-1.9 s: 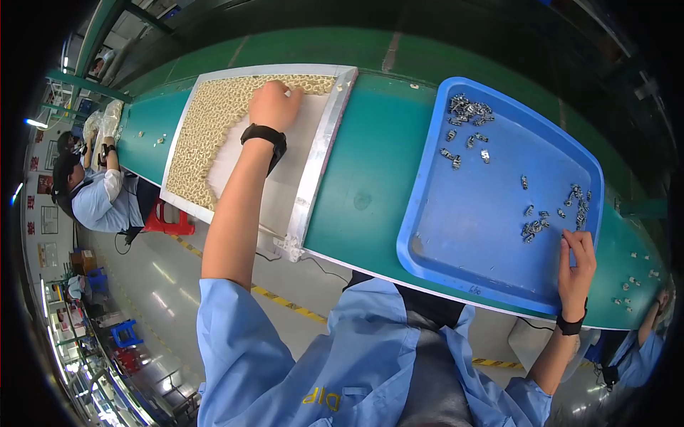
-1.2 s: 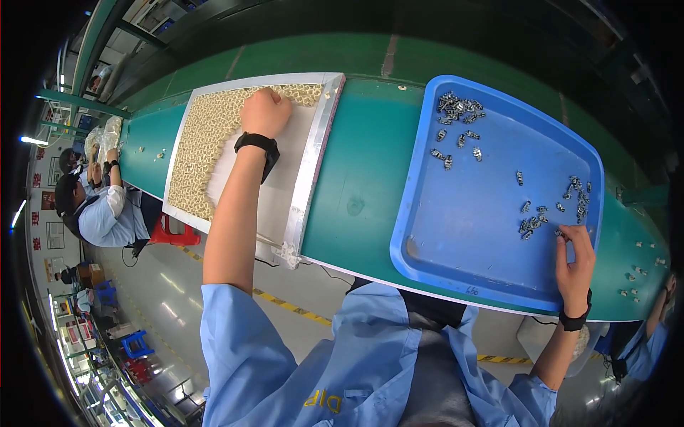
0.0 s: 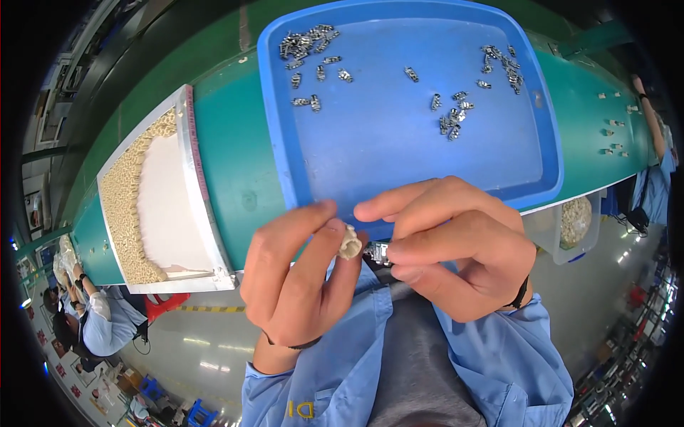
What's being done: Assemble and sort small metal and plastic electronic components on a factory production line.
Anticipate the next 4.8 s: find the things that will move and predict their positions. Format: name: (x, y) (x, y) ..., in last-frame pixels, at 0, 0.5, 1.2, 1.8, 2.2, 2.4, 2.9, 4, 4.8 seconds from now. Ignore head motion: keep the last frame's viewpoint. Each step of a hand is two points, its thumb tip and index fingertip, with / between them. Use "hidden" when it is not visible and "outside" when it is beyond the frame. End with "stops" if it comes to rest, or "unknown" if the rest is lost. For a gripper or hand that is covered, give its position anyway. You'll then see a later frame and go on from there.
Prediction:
cream plastic socket housing: (349, 246) (368, 238) (381, 240) (393, 246) (395, 247) (397, 245) (407, 243) (595, 137) hidden
small silver metal insert: (378, 253) (380, 250) (390, 250) (402, 251) (405, 251) (404, 252) (404, 249) hidden hidden
left hand: (345, 230)/(337, 220) (354, 240)/(355, 222) (364, 249)/(364, 226) (379, 252)/(381, 230) (381, 250)/(382, 231) (382, 252)/(379, 232) (385, 251)/(385, 232) (377, 239)/(365, 208) (243, 263)/(231, 244)
right hand: (396, 262)/(395, 249) (387, 265)/(394, 254) (395, 259)/(407, 253) (413, 266)/(416, 254) (416, 262)/(418, 251) (416, 260)/(416, 251) (413, 258)/(407, 252) (593, 136)/(598, 136) (447, 123)/(441, 111)

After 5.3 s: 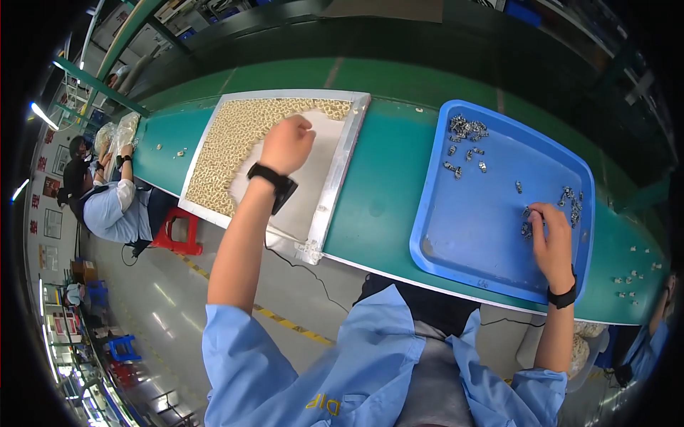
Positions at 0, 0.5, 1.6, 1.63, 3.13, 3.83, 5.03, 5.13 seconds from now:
cream plastic socket housing: hidden hidden (311, 137) (313, 139) (465, 286) (470, 295) (518, 280) (574, 273)
small silver metal insert: hidden (525, 211) (519, 217) (516, 221) (485, 288) (487, 298) (525, 282) (578, 273)
left hand: (313, 132)/(310, 129) (327, 125)/(321, 119) (318, 141)/(318, 132) (320, 144)/(320, 135) (473, 290)/(488, 266) (480, 297)/(492, 272) (504, 280)/(508, 259) (508, 285)/(513, 266)
right hand: (534, 218)/(533, 212) (530, 220)/(531, 218) (522, 228)/(524, 219) (521, 229)/(522, 220) (506, 287)/(510, 276) (507, 297)/(515, 283) (538, 293)/(548, 280) (579, 285)/(586, 276)

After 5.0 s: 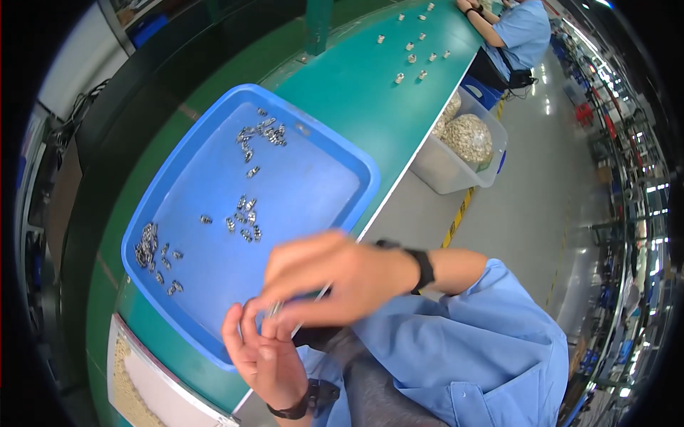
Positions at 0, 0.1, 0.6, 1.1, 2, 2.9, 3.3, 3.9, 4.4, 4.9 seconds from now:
cream plastic socket housing: (274, 311) (323, 184) (404, 62) stops
small silver metal insert: (277, 307) (326, 179) (405, 60) stops
cream plastic socket housing: hidden hidden hidden hidden hidden hidden hidden (148, 354) (208, 347) (221, 322)
small silver metal insert: hidden hidden hidden hidden hidden (241, 216) (239, 213) (233, 246) (218, 324) (212, 337)
left hand: (256, 347)/(247, 312) (263, 345)/(255, 310) (280, 332)/(286, 323) (287, 339)/(292, 331) (217, 399)/(200, 386) (139, 355)/(137, 356) (137, 345)/(140, 352) (155, 359)/(152, 355) (215, 342)/(200, 341) (218, 346)/(206, 343)
right hand: (291, 304)/(274, 293) (339, 189)/(331, 173) (407, 62)/(407, 58) (396, 51)/(398, 45) (260, 165)/(257, 163) (257, 205)/(246, 205) (255, 202)/(246, 201) (249, 244)/(237, 242) (230, 323)/(215, 317) (223, 334)/(209, 327)

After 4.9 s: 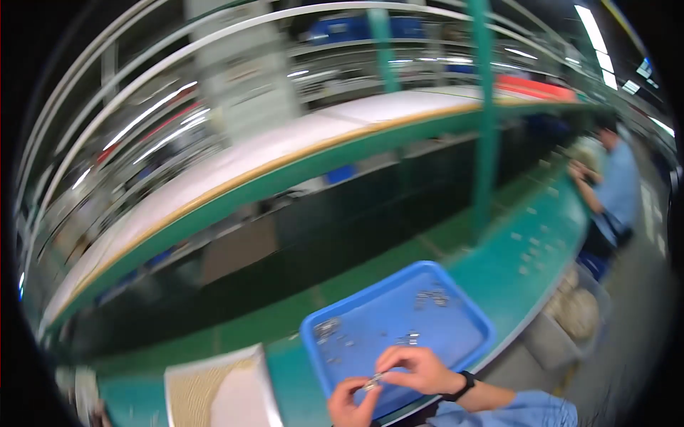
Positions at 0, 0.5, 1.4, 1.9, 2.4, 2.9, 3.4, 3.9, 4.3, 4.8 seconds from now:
cream plastic socket housing: (370, 384) (369, 382) (377, 377) (383, 384) (387, 385) (389, 385) (386, 382) (508, 278) (545, 255) hidden
small silver metal insert: (377, 379) (383, 376) (388, 364) (390, 377) (390, 374) (394, 386) (390, 382) (510, 276) hidden hidden
left hand: (356, 396)/(349, 391) (377, 383)/(367, 376) (383, 382)/(373, 369) (389, 390)/(375, 375) (395, 391)/(380, 377) (399, 394)/(382, 382) (394, 404)/(373, 389) (395, 384)/(382, 366) (389, 382)/(386, 371) (393, 387)/(389, 375)
right hand: (385, 380)/(381, 373) (388, 378)/(385, 376) (398, 368)/(395, 360) (397, 379)/(396, 369) (396, 376)/(395, 367) (400, 385)/(398, 374) (392, 387)/(388, 373) (510, 280)/(510, 274) (546, 254)/(549, 253) (537, 245)/(541, 240)

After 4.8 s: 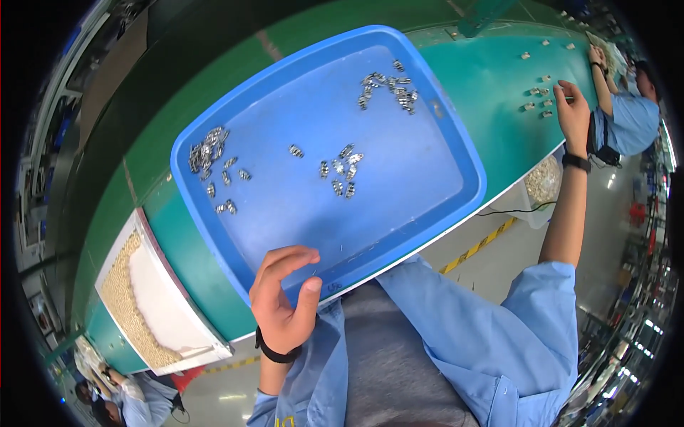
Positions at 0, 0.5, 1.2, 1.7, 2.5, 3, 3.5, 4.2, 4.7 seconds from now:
cream plastic socket housing: hidden hidden hidden hidden (146, 268) (233, 308) (267, 289) stops
small silver metal insert: hidden hidden hidden (356, 168) (356, 187) (294, 297) (284, 288) stops
left hand: (313, 276)/(305, 256) (197, 318)/(192, 308) (141, 249)/(138, 245) (143, 243)/(140, 242) (150, 275)/(141, 266) (248, 301)/(228, 289) (279, 290)/(264, 266) (283, 291)/(273, 271) (287, 290)/(268, 268)
right hand: (551, 87)/(554, 84) (381, 168)/(372, 163) (386, 163)/(384, 160) (371, 170)/(366, 166) (372, 192)/(361, 187) (319, 291)/(296, 296) (305, 282)/(289, 280) (301, 293)/(276, 286) (301, 292)/(279, 282)

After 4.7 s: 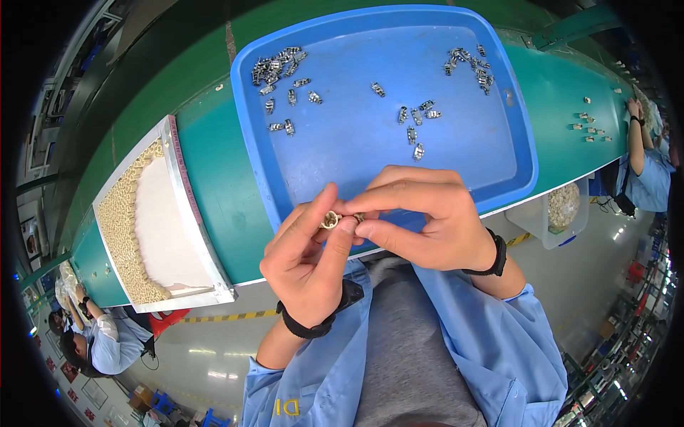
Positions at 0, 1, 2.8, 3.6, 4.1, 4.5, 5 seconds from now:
cream plastic socket housing: (330, 220) (332, 221) (352, 253) (358, 260) (362, 267) (344, 254) (571, 127)
small silver metal insert: (359, 218) (362, 219) (366, 249) (374, 256) (375, 262) (349, 252) (574, 127)
left hand: (346, 222)/(337, 189) (342, 234)/(324, 189) (361, 254)/(350, 227) (366, 259)/(356, 236) (371, 264)/(361, 242) (350, 254)/(329, 233) (373, 227)/(367, 190)
right hand: (369, 226)/(352, 205) (364, 232)/(363, 206) (375, 254)/(370, 231) (385, 258)/(384, 247) (382, 267)/(382, 247) (363, 260)/(363, 232) (575, 133)/(577, 123)

